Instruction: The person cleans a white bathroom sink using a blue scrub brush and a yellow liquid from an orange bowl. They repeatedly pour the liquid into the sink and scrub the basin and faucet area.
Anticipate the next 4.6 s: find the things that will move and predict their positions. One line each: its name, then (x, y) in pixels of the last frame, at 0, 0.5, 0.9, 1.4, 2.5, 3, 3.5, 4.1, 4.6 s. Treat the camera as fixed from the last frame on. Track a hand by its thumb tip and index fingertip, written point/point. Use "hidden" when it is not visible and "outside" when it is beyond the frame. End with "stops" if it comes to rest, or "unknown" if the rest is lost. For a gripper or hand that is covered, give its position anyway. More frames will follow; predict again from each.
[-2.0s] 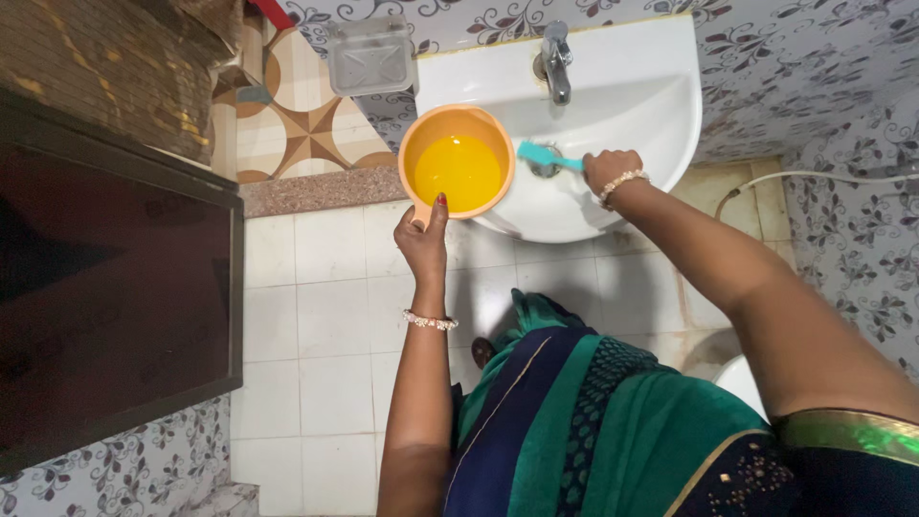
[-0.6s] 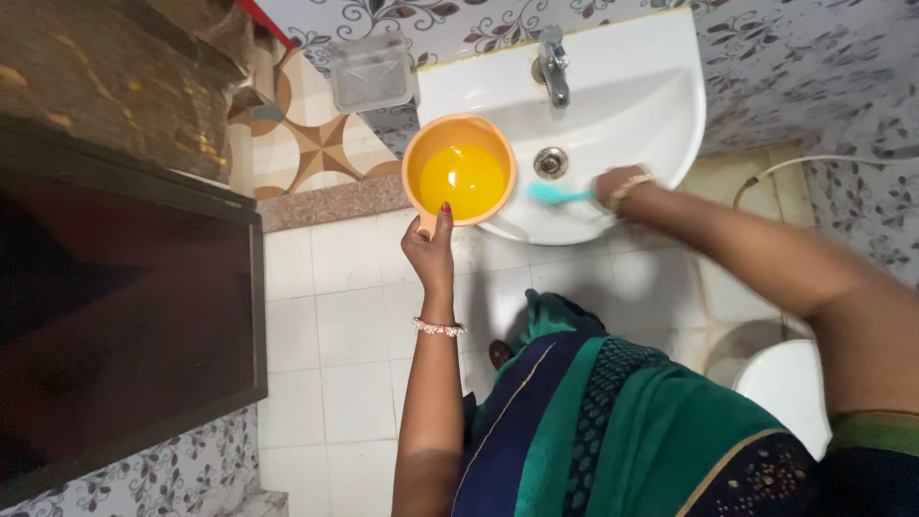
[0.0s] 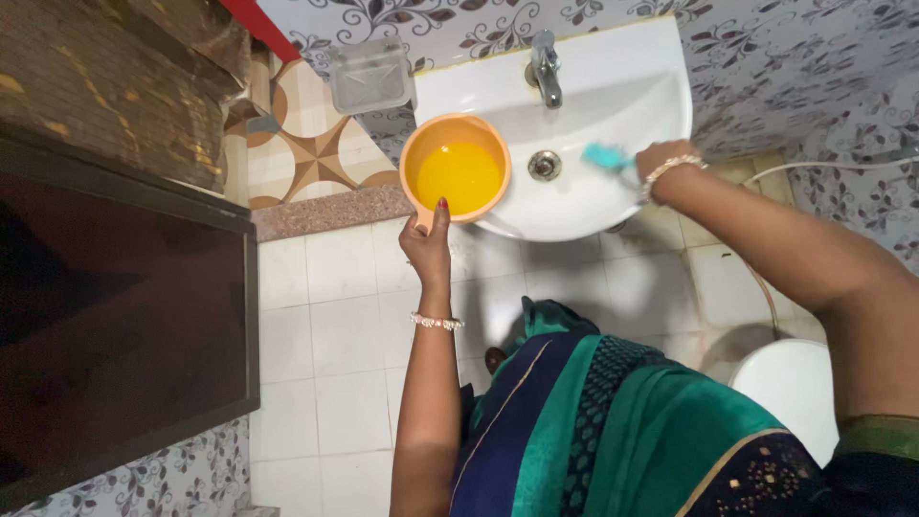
orange plastic mug: (454, 168) (496, 164) (537, 178) (548, 176) (443, 153) stops
turquoise scrub brush: (620, 162) (587, 203) (622, 164) (602, 193) (608, 168) (603, 179) (513, 186) (530, 156) (521, 166)
left hand: (444, 202)/(443, 210) (480, 184)/(459, 209) (529, 188)/(493, 205) (539, 180)/(509, 179) (421, 183)/(419, 188) (424, 189)/(421, 193) stops
right hand: (637, 200)/(646, 181) (638, 199)/(647, 190) (665, 196)/(656, 178) (632, 195)/(628, 188) (649, 187)/(647, 174) (653, 174)/(650, 167) (541, 201)/(539, 195) (561, 166)/(558, 158) (543, 176)/(553, 177)

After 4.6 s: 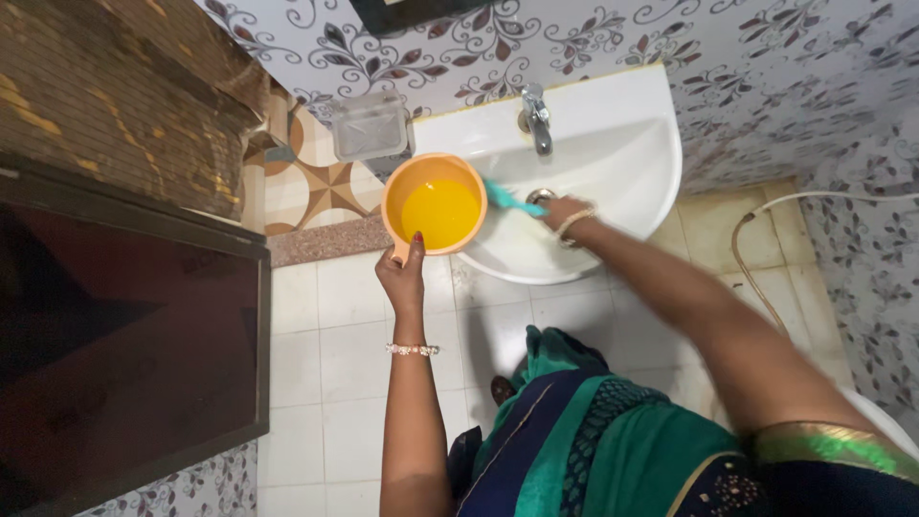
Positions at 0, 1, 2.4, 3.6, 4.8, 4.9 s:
turquoise scrub brush: (514, 203) (552, 241) (535, 233) (541, 243) (507, 242) (541, 246)
right hand: (536, 212)/(546, 212) (600, 245)/(599, 236) (576, 237)/(580, 240) (580, 247)/(582, 249) (537, 256)/(541, 250) (580, 254)/(581, 251)

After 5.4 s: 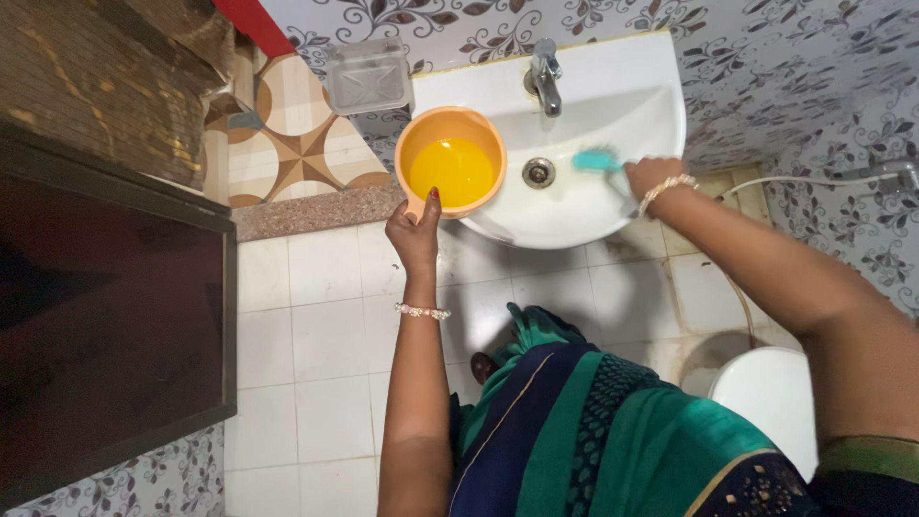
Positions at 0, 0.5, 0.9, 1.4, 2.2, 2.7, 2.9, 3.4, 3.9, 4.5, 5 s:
turquoise scrub brush: (609, 164) (598, 162) (538, 163) (619, 138) (599, 202) (569, 190) (549, 212) (526, 208) (527, 193) (640, 128) (594, 192)
right hand: (641, 198)/(630, 175) (632, 183)/(629, 172) (568, 182)/(568, 180) (648, 163)/(646, 143) (644, 203)/(641, 198) (597, 216)/(593, 208) (587, 217)/(584, 210) (551, 216)/(550, 208) (536, 211)/(539, 201) (679, 173)/(672, 141) (627, 203)/(627, 194)

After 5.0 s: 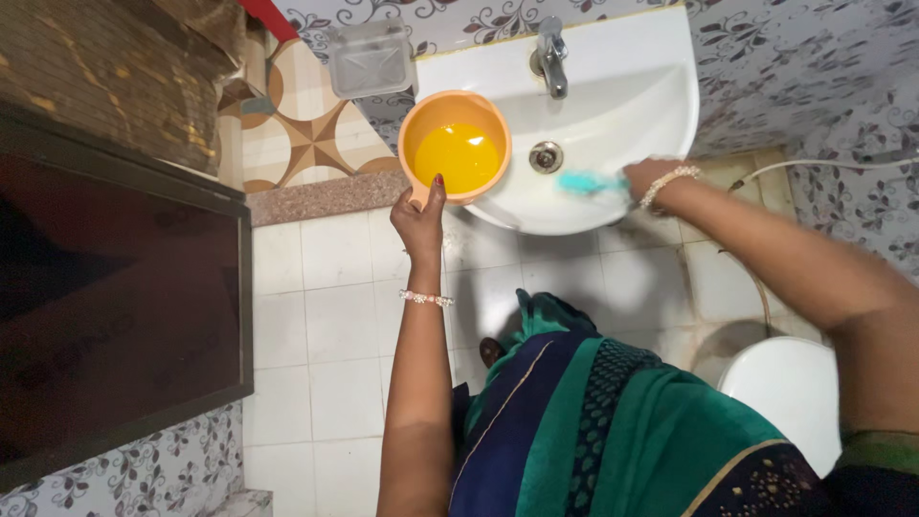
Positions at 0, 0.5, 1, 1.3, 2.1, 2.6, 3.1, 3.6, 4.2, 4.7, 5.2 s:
orange plastic mug: (454, 146) (448, 159) (450, 153) (446, 157) (451, 155) (452, 154) (477, 170) (520, 190) (541, 198) (561, 209) (706, 155)
turquoise scrub brush: (596, 184) (652, 117) (615, 194) (650, 116) (609, 158) (535, 204) (605, 203) stops
left hand: (440, 180)/(430, 199) (433, 184)/(431, 189) (436, 184)/(427, 211) (432, 185)/(430, 192) (436, 186)/(433, 195) (437, 186)/(434, 191) (462, 209)/(461, 224) (509, 253)/(522, 259) (541, 266)/(541, 261) (493, 257)/(501, 256) (584, 388)/(614, 364)
right hand: (634, 196)/(635, 186) (683, 165)/(680, 149) (666, 177)/(671, 179) (685, 164)/(679, 130) (631, 181)/(630, 169) (575, 215)/(578, 211) (549, 239)/(550, 234) (529, 259)/(528, 250) (575, 262)/(560, 267) (638, 236)/(621, 239) (802, 185)/(774, 191)

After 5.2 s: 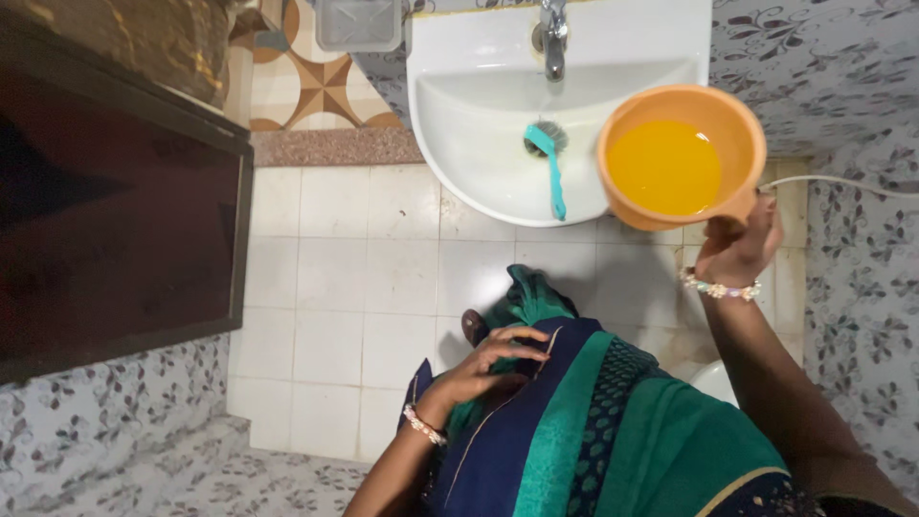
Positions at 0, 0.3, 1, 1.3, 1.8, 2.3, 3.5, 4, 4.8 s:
orange plastic mug: (679, 157) (711, 134) (687, 148) (685, 150) (693, 158) (698, 168) (707, 166) (708, 170) (712, 176)
turquoise scrub brush: (551, 162) (551, 162) (551, 162) (555, 183) (525, 186) (452, 150) (567, 149) (551, 95) (588, 103)
left hand: (514, 380)/(544, 361) (504, 377)/(526, 365) (575, 205)/(544, 188) (529, 179)/(523, 166) (519, 185)/(528, 183) (518, 191)/(520, 195) (531, 196)/(539, 189) (535, 156)/(536, 160) (553, 194)/(563, 179)
right hand: (771, 203)/(744, 205) (811, 183)/(772, 181) (778, 183)/(750, 183) (777, 184)/(750, 193) (780, 200)/(757, 216) (770, 218)/(746, 231) (771, 219)/(745, 231) (774, 224)/(748, 233) (779, 231)/(748, 243)

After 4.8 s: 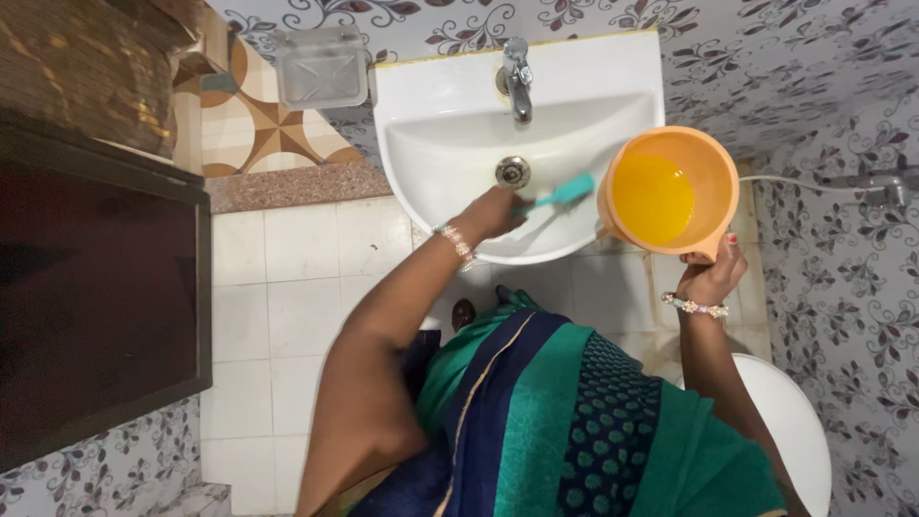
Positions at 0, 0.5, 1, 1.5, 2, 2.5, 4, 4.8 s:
turquoise scrub brush: (553, 198) (544, 162) (538, 172) (506, 179) (527, 181) (529, 199) (565, 157) (487, 220)
left hand: (524, 220)/(532, 204) (534, 189)/(541, 182) (514, 204)/(522, 188) (488, 206)/(493, 190) (509, 209)/(512, 193) (502, 224)/(502, 210) (544, 189)/(547, 171) (457, 237)/(467, 220)

